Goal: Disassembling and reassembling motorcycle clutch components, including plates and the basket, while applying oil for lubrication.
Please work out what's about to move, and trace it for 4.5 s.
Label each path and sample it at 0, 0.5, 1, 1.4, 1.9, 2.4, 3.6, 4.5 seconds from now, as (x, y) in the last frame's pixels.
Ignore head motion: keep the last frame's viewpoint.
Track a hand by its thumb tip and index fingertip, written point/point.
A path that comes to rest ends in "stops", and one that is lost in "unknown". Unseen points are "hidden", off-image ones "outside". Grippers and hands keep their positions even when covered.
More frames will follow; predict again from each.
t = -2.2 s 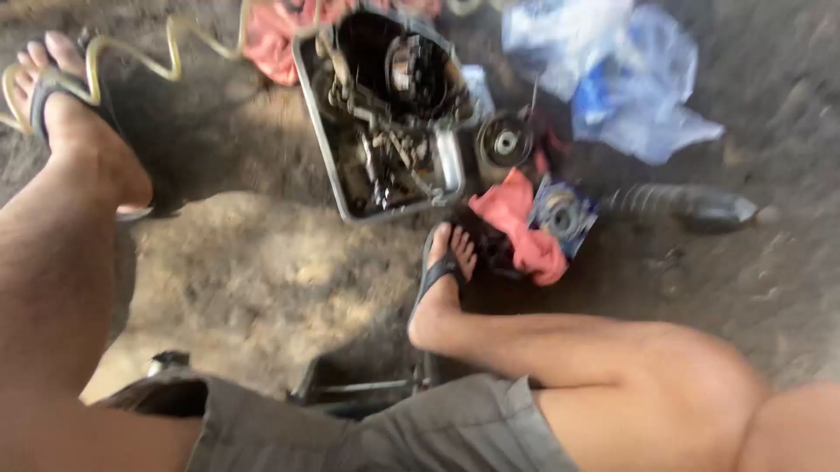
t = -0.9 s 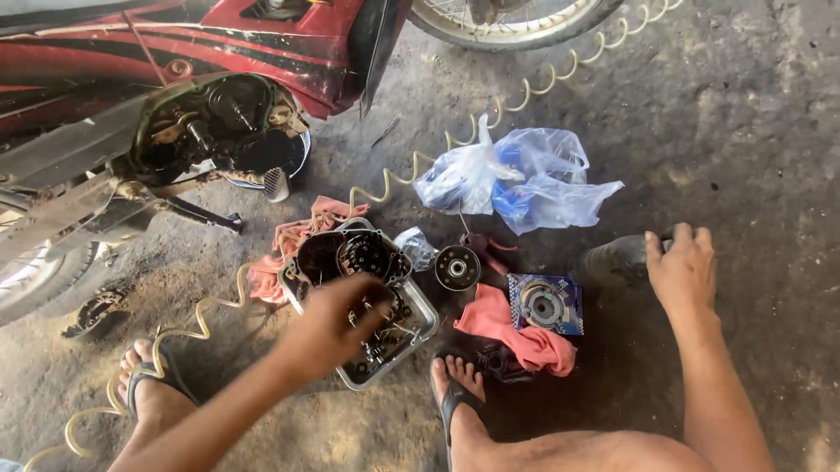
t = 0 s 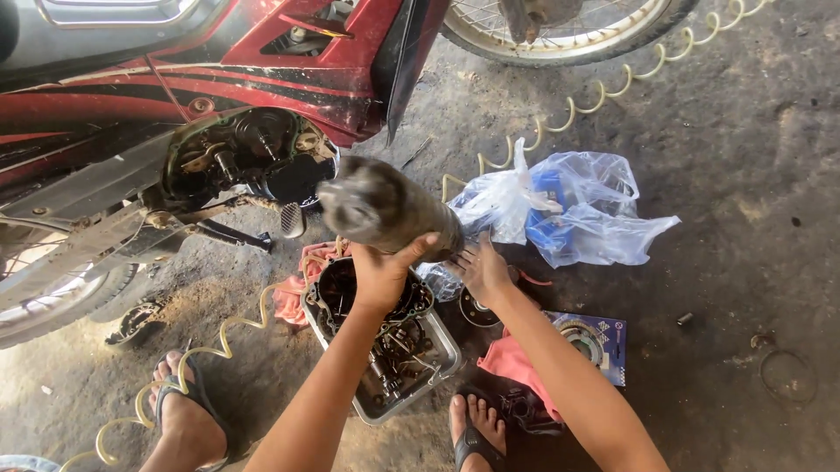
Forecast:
grimy clear plastic bottle: (391, 212) (423, 204) (437, 207) (448, 211) (437, 205) (449, 215) (442, 204) (557, 217)
left hand: (442, 239)/(405, 204) (465, 237)/(432, 198) (486, 240)/(450, 202) (488, 245)/(452, 208) (493, 239)/(441, 194) (497, 247)/(456, 205) (490, 241)/(452, 205) (416, 219)/(448, 225)
right hand: (481, 227)/(457, 233) (457, 237)/(466, 260) (451, 245)/(452, 266) (455, 227)/(450, 244) (461, 235)/(456, 244) (453, 238)/(454, 250) (470, 222)/(458, 197) (498, 252)/(527, 231)

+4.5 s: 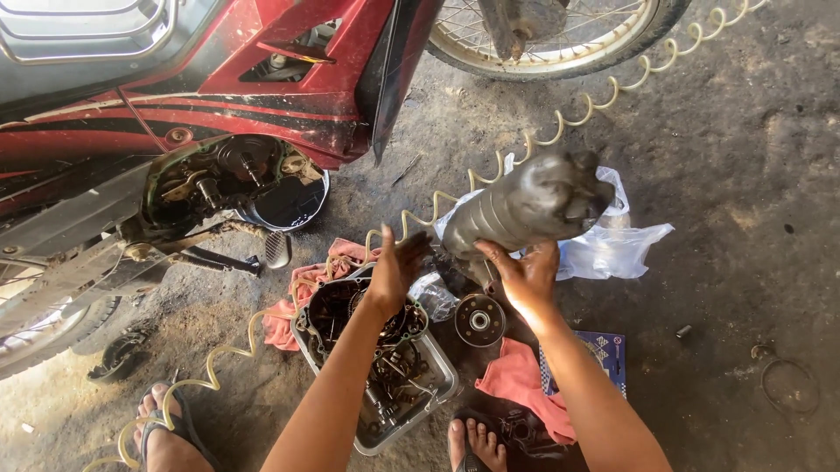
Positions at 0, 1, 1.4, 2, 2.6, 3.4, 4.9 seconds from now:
grimy clear plastic bottle: (522, 206) (504, 218) (491, 222) (507, 230) (525, 230) (648, 231) (731, 311)
pink rag: (525, 384) (525, 384) (525, 384) (525, 384) (525, 384) (525, 384) (561, 391)
left hand: (386, 226)/(422, 228) (439, 256)/(440, 252) (427, 241)/(436, 254) (388, 220)/(448, 236) (438, 256)/(434, 250) (462, 268)/(461, 236) (526, 344)/(527, 349)
right hand: (470, 248)/(497, 224) (472, 261)/(504, 224) (464, 260)/(492, 226) (459, 275)/(496, 236) (483, 267)/(505, 246) (619, 258)/(623, 254) (519, 346)/(513, 329)

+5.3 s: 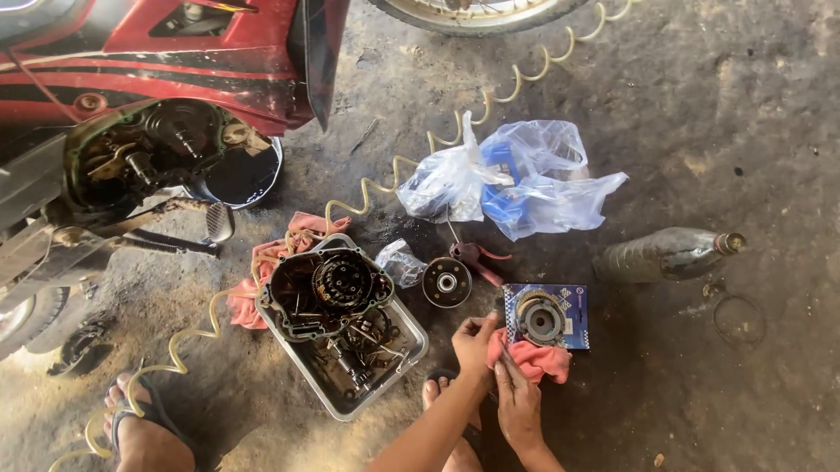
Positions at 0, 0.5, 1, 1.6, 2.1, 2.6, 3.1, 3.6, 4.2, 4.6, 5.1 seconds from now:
pink rag: (530, 359) (520, 370) (556, 387) stops
translucent bluish plastic bag: (546, 181) (546, 181) (546, 181) (563, 221) (564, 219) (549, 223) (554, 199) (547, 219) (566, 214) (553, 234) (553, 234)
blue oil bottle: (503, 187) (503, 187) (503, 187) (503, 187) (503, 187) (503, 187) (503, 187) (524, 222) (592, 234) (609, 303) (496, 359)
black oil bottle cap: hidden hidden hidden hidden hidden hidden hidden (529, 232) (613, 240) (650, 327) (475, 294)
left hand: (491, 318)/(490, 331) (489, 352)/(489, 346) (443, 310)/(438, 299) (468, 326)/(473, 318) (458, 346)/(460, 340) (459, 350)/(462, 344) (457, 353)/(457, 347) (495, 332)/(495, 300) (495, 297)/(492, 266) (507, 301)/(508, 271) (500, 365)/(487, 331)
right hand: (497, 371)/(495, 352) (507, 367)/(514, 363) (533, 305)/(550, 308) (576, 246)/(554, 238) (584, 227)/(581, 234) (533, 246)/(540, 249) (536, 206)/(558, 224) (520, 237)/(541, 229) (586, 234)/(611, 243) (620, 318)/(636, 326) (518, 325)/(496, 299)

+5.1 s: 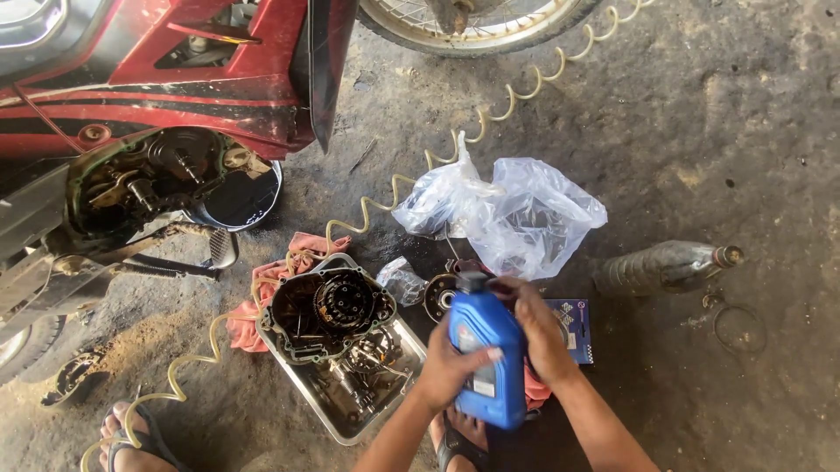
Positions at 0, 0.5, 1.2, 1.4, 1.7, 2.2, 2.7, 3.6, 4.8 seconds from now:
blue oil bottle: (487, 355) (443, 392) (456, 389) (463, 356) (435, 378) (434, 407) (472, 354) (477, 352) (491, 316)
black oil bottle cap: (471, 282) (452, 310) (472, 316) (459, 297) (449, 303) (441, 301) (451, 299) hidden hidden
left hand: (495, 354)/(484, 319) (478, 334)/(486, 325) (508, 357)/(507, 337) (504, 299)/(486, 293) (489, 308)/(479, 305) (490, 302)/(465, 270) (458, 314)/(470, 279) (448, 322)/(448, 317) (472, 375)/(475, 370)
right hand: (514, 315)/(493, 286) (477, 385)/(453, 318) (481, 375)/(486, 297) (467, 352)/(490, 296) (459, 358)/(479, 299) (454, 345)/(474, 301) (464, 335)/(494, 296) (485, 346)/(499, 297) (526, 333)/(531, 288)

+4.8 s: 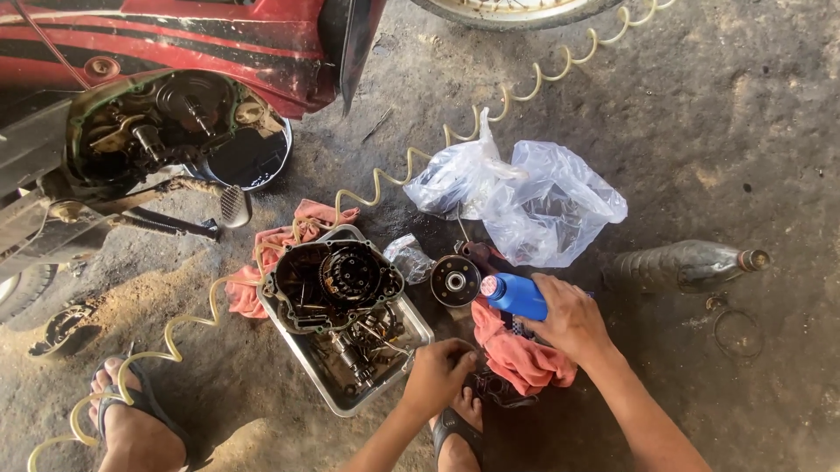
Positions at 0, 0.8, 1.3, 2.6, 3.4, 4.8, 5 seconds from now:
blue oil bottle: (517, 296) (510, 294) (504, 285) (523, 287) (519, 327) (649, 355) (695, 374)
black oil bottle cap: hidden hidden hidden hidden hidden (693, 344) (737, 369)
dark round clutch drum: (455, 281) (455, 281) (455, 281) (455, 281) (455, 281) (455, 281) (480, 280)
left hand: (471, 357)/(473, 353) (466, 370)/(469, 365) (469, 375)/(472, 371) (429, 334)/(448, 320) (524, 314)/(533, 298) (519, 304)/(537, 258) (485, 308)/(490, 267)
right hand: (524, 320)/(534, 276) (521, 317)/(527, 277) (514, 308)/(522, 264) (522, 309)/(542, 274) (489, 340)/(517, 298) (615, 351)/(679, 356) (667, 362)/(726, 386)

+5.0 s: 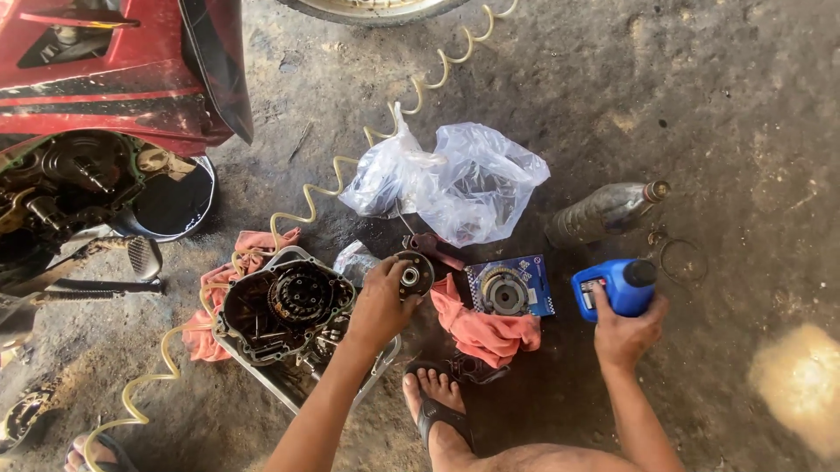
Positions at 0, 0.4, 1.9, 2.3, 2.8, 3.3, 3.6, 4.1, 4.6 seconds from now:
blue oil bottle: (613, 290) (630, 298) (526, 307) stops
black oil bottle cap: (639, 273) (669, 287) (545, 294) (545, 294) (545, 294) (545, 294) (545, 294) hidden hidden
dark round clutch drum: (409, 275) (414, 271) (409, 336) (375, 349) (360, 357) (368, 341) (321, 341) (229, 302) (168, 256)
silver clutch shoe assembly: (504, 292) (504, 292) (398, 335) (343, 358) (322, 374) (334, 358) (254, 381) hidden hidden
left hand: (417, 300)/(409, 261) (428, 311)/(407, 245) (418, 381)/(357, 305) (387, 398)/(325, 334) (372, 403)/(298, 368) (344, 393)/(321, 359) (223, 431)/(231, 393) (119, 381)/(113, 342) (54, 299)/(54, 291)
right hand: (593, 288)/(645, 290) (619, 293)/(669, 303) (407, 380)/(431, 315) (363, 399)/(373, 338) (366, 373)/(355, 306) (375, 343)/(368, 312) (326, 334)/(306, 314) (215, 344)/(199, 312) (125, 254)/(125, 241)

